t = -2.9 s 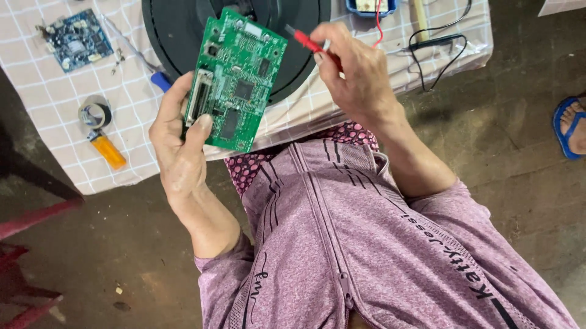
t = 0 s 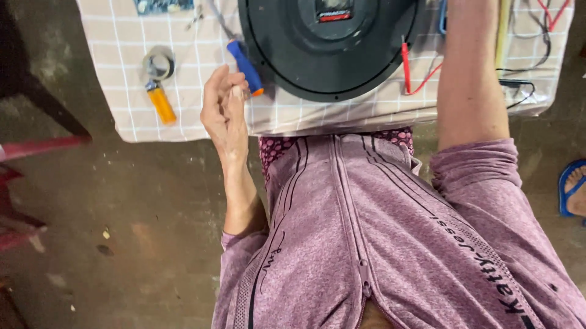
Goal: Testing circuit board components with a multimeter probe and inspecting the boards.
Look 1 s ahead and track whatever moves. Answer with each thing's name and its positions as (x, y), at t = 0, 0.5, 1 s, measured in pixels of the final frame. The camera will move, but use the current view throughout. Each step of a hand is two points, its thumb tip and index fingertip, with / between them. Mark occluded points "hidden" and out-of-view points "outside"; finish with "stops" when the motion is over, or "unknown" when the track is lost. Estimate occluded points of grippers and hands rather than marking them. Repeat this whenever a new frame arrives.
blue-handled screwdriver: (235, 49) (235, 53) (225, 57)
left hand: (235, 88)/(225, 67) (263, 90)/(234, 65) (244, 97)/(229, 74)

